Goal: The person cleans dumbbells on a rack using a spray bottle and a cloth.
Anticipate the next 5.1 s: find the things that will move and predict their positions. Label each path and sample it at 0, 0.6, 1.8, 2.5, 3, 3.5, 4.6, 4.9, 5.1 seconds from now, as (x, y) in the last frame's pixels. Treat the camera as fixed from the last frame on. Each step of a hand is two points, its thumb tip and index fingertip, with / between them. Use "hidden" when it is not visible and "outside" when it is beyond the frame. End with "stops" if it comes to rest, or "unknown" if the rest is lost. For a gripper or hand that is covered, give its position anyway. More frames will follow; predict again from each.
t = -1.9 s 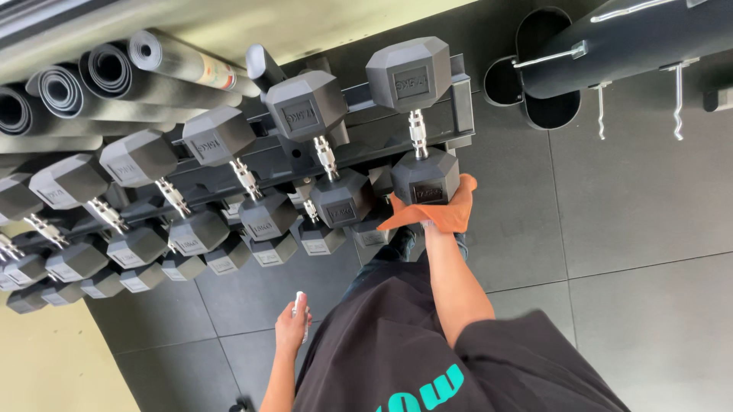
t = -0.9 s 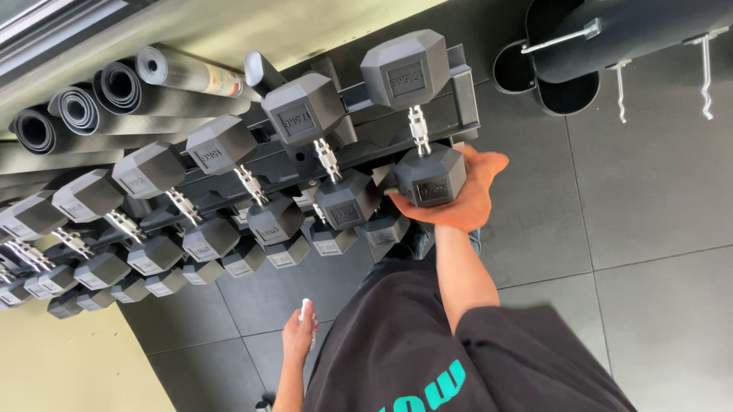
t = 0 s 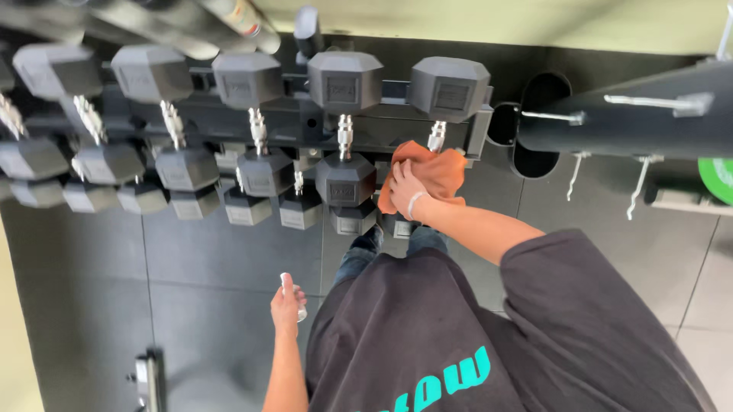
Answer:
orange cloth: (428, 175) (416, 175) (420, 179) (427, 176) (426, 178) (423, 185) (434, 189) (440, 183) (444, 187)
small clear spray bottle: (292, 296) (416, 381) (388, 354) (329, 335) (309, 336) (309, 319) (305, 304) (317, 305) (319, 308)
left hand: (290, 275)/(303, 289) (389, 369)/(415, 371) (369, 344)/(389, 345) (322, 319)/(337, 327) (293, 321)/(312, 326) (298, 299)/(313, 311) (306, 281)/(312, 295) (319, 281)/(321, 297) (321, 280)/(327, 290)
right hand: (413, 209)/(402, 190) (407, 207)/(397, 191) (396, 195)/(416, 167) (399, 203)/(401, 191) (413, 213)/(406, 201) (403, 213)/(397, 194) (411, 196)/(428, 169) (403, 205)/(414, 178) (428, 189)/(447, 163)

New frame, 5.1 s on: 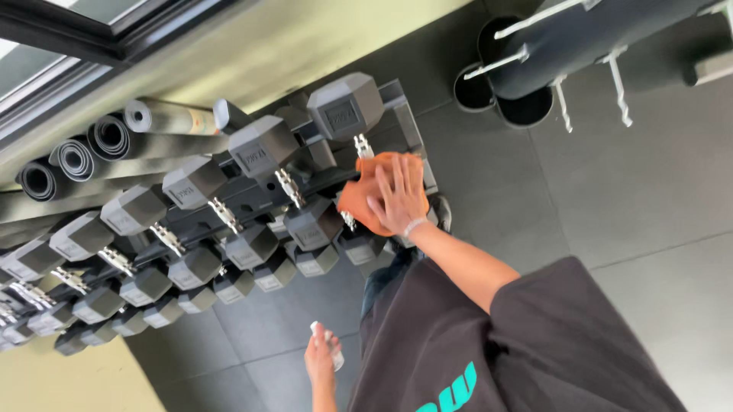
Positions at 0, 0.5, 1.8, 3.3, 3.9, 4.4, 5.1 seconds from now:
orange cloth: (381, 190) (404, 178) (381, 189) (415, 179) (392, 169) (396, 157) (385, 172)
small clear spray bottle: (329, 344) (290, 329) (276, 332) (322, 336) (347, 342) (340, 334) (341, 338)
left hand: (321, 318)/(334, 325) (289, 310)/(299, 326) (279, 313)/(285, 330) (317, 318)/(329, 331) (341, 322)/(354, 338) (333, 315)/(346, 328) (332, 319)/(348, 330)
right hand: (368, 199)/(372, 168) (404, 176)/(410, 170) (376, 178)/(388, 175) (400, 179)/(398, 177) (350, 147)/(355, 165) (374, 204)/(377, 171) (354, 216)/(353, 180)

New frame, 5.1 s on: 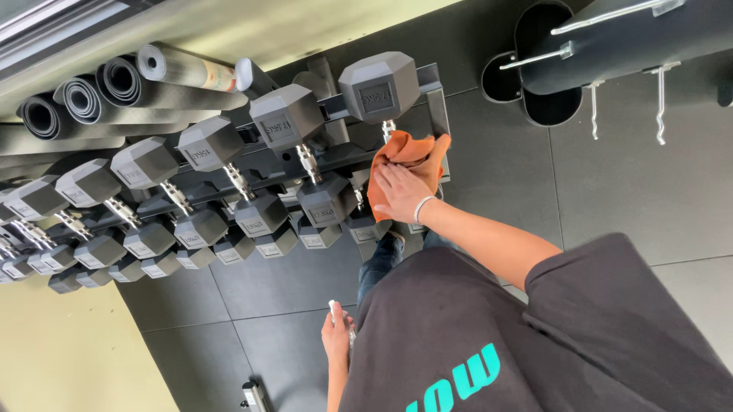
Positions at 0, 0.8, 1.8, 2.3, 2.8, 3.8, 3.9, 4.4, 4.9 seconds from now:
orange cloth: (410, 167) (387, 185) (399, 173) (402, 175) (400, 185) (430, 190) (415, 213) (391, 235) (391, 227)
small clear spray bottle: (341, 322) (293, 298) (294, 332) (316, 294) (314, 304) (277, 299) (274, 307) (280, 315) (271, 321)
left hand: (336, 302)/(348, 314) (293, 281)/(301, 294) (285, 312)/(301, 322) (312, 278)/(323, 291) (318, 284)/(321, 298) (283, 286)/(284, 298) (280, 289)/(282, 302) (284, 299)/(286, 310) (276, 303)/(279, 318)
right hand: (372, 207)/(376, 170) (368, 200)/(367, 182) (373, 194)/(372, 177) (380, 201)/(381, 180) (405, 160)/(406, 156) (447, 184)/(431, 171) (443, 196)/(424, 180) (430, 208)/(394, 191) (421, 195)/(380, 184)

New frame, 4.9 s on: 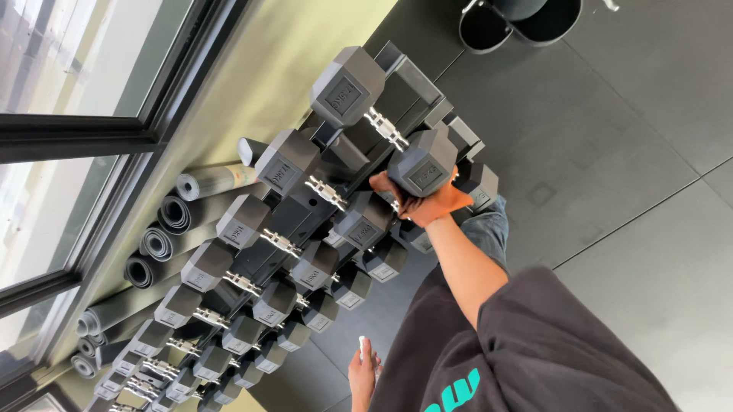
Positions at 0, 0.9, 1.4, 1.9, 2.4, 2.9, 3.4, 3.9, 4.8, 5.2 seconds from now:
orange cloth: (427, 201) (450, 147) (444, 177) (433, 194) (428, 185) (406, 169) (433, 152) (414, 162) (432, 164) (428, 174)
small clear spray bottle: (370, 357) (375, 341) (403, 316) (421, 329) (433, 324) (451, 330) (448, 324) (445, 330) (433, 361) (415, 263)
left hand: (365, 336)/(377, 351) (371, 321)/(382, 337) (395, 299)/(408, 312) (408, 312)/(428, 324) (416, 308)/(438, 316) (433, 315)/(456, 321) (432, 307)/(455, 316) (437, 302)/(456, 314) (420, 339)/(436, 349) (428, 250)/(424, 254)
right hand: (439, 153)/(392, 165) (457, 121)/(436, 130) (441, 123)/(427, 129) (408, 186)/(407, 176) (432, 202)/(416, 189) (427, 192)/(398, 189) (405, 195)/(401, 185) (404, 199)/(380, 175) (413, 208)/(395, 176) (429, 170)/(427, 137)

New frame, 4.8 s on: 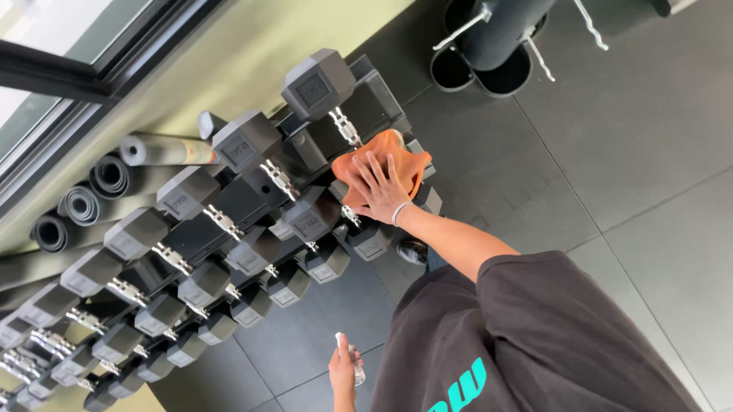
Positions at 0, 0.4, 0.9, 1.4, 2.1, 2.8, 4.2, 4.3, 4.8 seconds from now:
orange cloth: (381, 171) (375, 177) (373, 171) (353, 136) (352, 156) (343, 156) (356, 159) (362, 160) (346, 155)
small clear spray bottle: (350, 358) (350, 259) (336, 184) (294, 174) (340, 286) (351, 308) (333, 282) (330, 281) (323, 277)
left hand: (342, 336)/(356, 348) (364, 248)/(360, 251) (347, 174)/(338, 179) (301, 153)/(288, 155) (347, 267)/(350, 273) (358, 290)/(359, 296) (342, 262)/(342, 269) (338, 261)/(339, 269) (335, 258)/(335, 265)
right hand: (357, 208)/(346, 175) (377, 174)/(380, 144) (368, 151)/(375, 141) (343, 144)/(358, 113) (331, 127)/(344, 125) (320, 121)/(333, 115) (349, 156)/(361, 145) (356, 153)/(371, 148) (328, 134)/(334, 134)

